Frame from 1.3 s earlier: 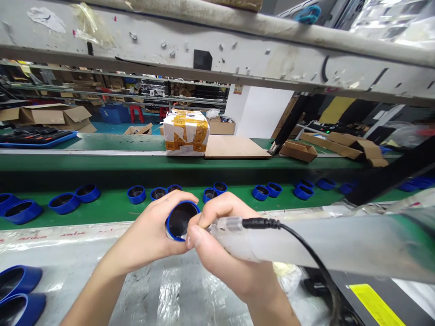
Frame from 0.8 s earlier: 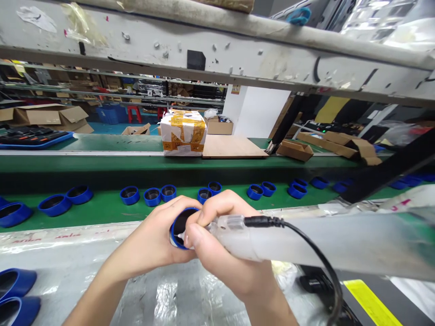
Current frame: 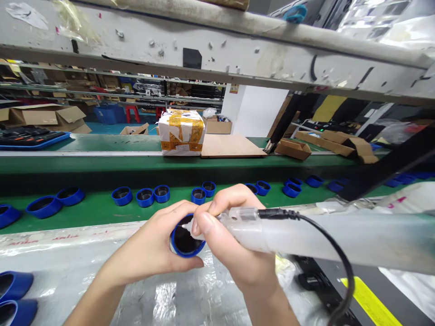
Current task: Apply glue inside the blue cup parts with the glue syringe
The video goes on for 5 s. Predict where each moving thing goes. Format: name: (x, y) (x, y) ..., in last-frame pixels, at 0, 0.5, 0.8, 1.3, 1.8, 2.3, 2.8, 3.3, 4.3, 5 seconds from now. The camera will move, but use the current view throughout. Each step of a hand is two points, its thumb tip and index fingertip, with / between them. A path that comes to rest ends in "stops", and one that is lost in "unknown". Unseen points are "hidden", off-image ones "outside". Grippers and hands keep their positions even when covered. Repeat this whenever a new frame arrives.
glue syringe with black cable: (306, 234) (317, 227) (299, 227) (265, 214) (248, 211) (264, 215) (295, 217) (300, 223) (300, 229) (293, 229)
blue cup with black interior: (187, 236) (188, 237) (182, 230) (53, 205) (43, 209) stops
blue cup with black interior: (122, 196) (122, 196) (122, 196) (122, 196) (60, 192) (185, 214) (193, 235) (186, 232) (172, 225) (175, 224)
left hand: (202, 254)/(212, 222) (197, 259)/(209, 224) (196, 254)/(199, 216) (88, 192)/(75, 188) (121, 186)/(115, 180) (198, 232)/(193, 199) (199, 250)/(206, 219) (190, 246)/(200, 220) (177, 237)/(186, 213) (176, 238)/(188, 212)
right hand: (194, 218)/(206, 218) (206, 206)/(223, 208) (208, 201)/(219, 205) (220, 190)/(228, 195) (213, 191)/(220, 198) (211, 194)/(216, 196) (211, 201)/(228, 202) (208, 203)/(221, 204) (195, 213)/(207, 219) (188, 227)/(199, 230)

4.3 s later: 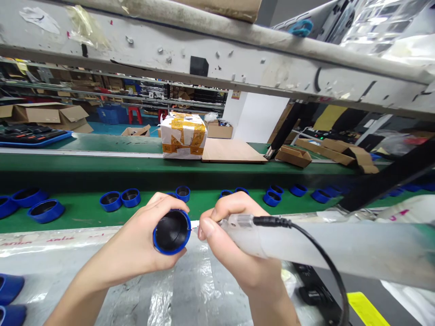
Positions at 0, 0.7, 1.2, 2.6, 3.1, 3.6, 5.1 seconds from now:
glue syringe with black cable: (306, 243) (299, 243) (295, 245) (301, 250) (312, 239) (319, 241) (275, 223)
blue cup with black interior: (171, 231) (171, 231) (172, 233) hidden (190, 254) (190, 252) (31, 210)
blue cup with black interior: (111, 201) (111, 201) (111, 201) (111, 201) (111, 201) (111, 201) (144, 191)
right hand: (196, 221)/(209, 227) (189, 234)/(200, 239) (184, 240)/(195, 243) (187, 236)/(198, 238) (200, 221)/(214, 226) (206, 217)/(221, 221) (220, 196)/(230, 198)

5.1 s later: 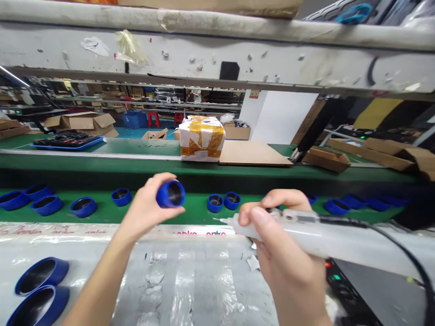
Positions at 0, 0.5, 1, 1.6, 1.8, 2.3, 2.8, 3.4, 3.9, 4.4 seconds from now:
glue syringe with black cable: (326, 242) (364, 255) (364, 256) (371, 260) (371, 260) (364, 262) (367, 265) (360, 268) (359, 268) (352, 269)
blue cup with black interior: (171, 194) (224, 241) (222, 245) (219, 246) (215, 245) (205, 238) (207, 242) (201, 234) stops
left hand: (182, 205)/(174, 180) (224, 267)/(229, 221) (221, 273)/(229, 224) (216, 276)/(226, 224) (211, 276)/(221, 225) (205, 266)/(212, 218) (205, 267)/(216, 222) (202, 255)/(208, 213) stops
right hand: (252, 204)/(264, 207) (248, 212)/(271, 214) (246, 213)/(268, 218) (244, 214)/(260, 219) (242, 214)/(259, 222) (237, 217)/(252, 223) (240, 218)/(255, 224) (228, 225)/(240, 232) (226, 229)/(237, 238) (215, 238)/(228, 246)

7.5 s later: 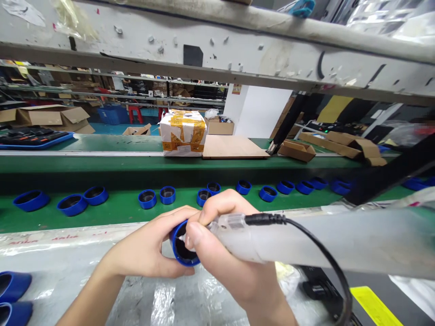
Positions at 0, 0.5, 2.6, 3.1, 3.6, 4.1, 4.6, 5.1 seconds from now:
glue syringe with black cable: hidden (308, 235) (258, 216) (284, 216) (291, 218) (296, 219) (293, 229) (288, 230)
blue cup with black interior: hidden (190, 244) hidden (37, 205) stops
blue cup with black interior: (72, 205) (72, 205) hidden (187, 216) (192, 226) (187, 224) (178, 219) (173, 215)

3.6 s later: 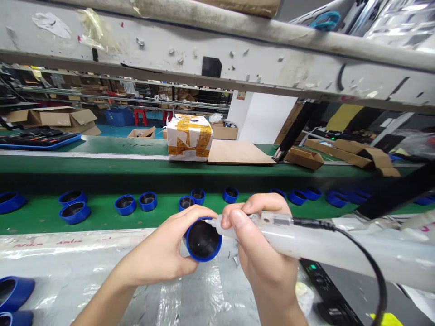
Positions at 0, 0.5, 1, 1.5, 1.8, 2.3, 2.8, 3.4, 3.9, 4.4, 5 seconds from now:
glue syringe with black cable: (321, 243) (326, 244) (324, 256) (314, 254) (312, 253) (312, 254) (314, 258) (320, 257) (327, 255) (338, 252) (335, 247)
blue cup with black interior: (204, 239) (199, 237) (191, 232) (185, 228) (184, 228) (183, 228) (188, 231) (195, 237) (202, 248) (206, 252) (196, 243)
left hand: (190, 258)/(220, 226) (184, 257)/(213, 222) (177, 251)/(205, 217) (173, 245)/(200, 213) (173, 245)/(200, 211) (173, 244)/(199, 212) (181, 246)/(202, 215) (191, 254)/(213, 222) (189, 262)/(222, 228) (185, 267)/(216, 242) (187, 255)/(209, 222)
right hand: (229, 209)/(247, 214) (233, 208)/(249, 215) (225, 214)/(239, 222) (216, 220)/(225, 226) (212, 225)/(222, 230) (204, 231)/(213, 237) (194, 237)/(206, 243) (195, 238)/(207, 244) (203, 231)/(216, 232) (214, 222)/(229, 225) (236, 210)/(251, 208)

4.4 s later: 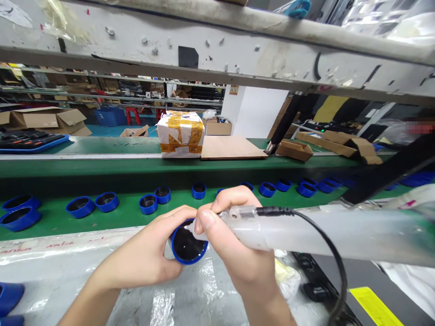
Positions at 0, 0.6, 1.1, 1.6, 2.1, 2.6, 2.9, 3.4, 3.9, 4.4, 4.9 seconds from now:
glue syringe with black cable: (306, 232) (303, 227) (276, 215) (261, 214) (280, 218) (290, 226) (290, 225) (292, 228) (289, 231) (285, 232) (280, 235)
blue cup with black interior: (189, 242) (178, 233) (53, 219) (36, 222) stops
blue cup with black interior: (107, 201) (107, 201) (107, 201) (52, 194) (180, 214) (187, 233) (185, 234) (177, 230) (171, 228) (166, 226) (165, 224)
left hand: (174, 259)/(204, 234) (177, 248)/(197, 215) (78, 207)/(67, 203) (108, 195)/(107, 199) (191, 229)/(190, 200) (191, 251)/(200, 220) (188, 252)/(199, 221) (182, 248)/(194, 219) (177, 243)/(187, 216) (171, 237)/(183, 213) (171, 236)/(182, 211)
right hand: (197, 214)/(211, 215) (218, 201)/(231, 198) (231, 185)/(244, 187) (218, 189)/(229, 192) (212, 196)/(220, 197) (211, 198)/(223, 202) (210, 197)/(222, 202) (209, 200)/(220, 205) (203, 205)/(210, 213) (194, 211)/(202, 219) (183, 221)/(189, 228)

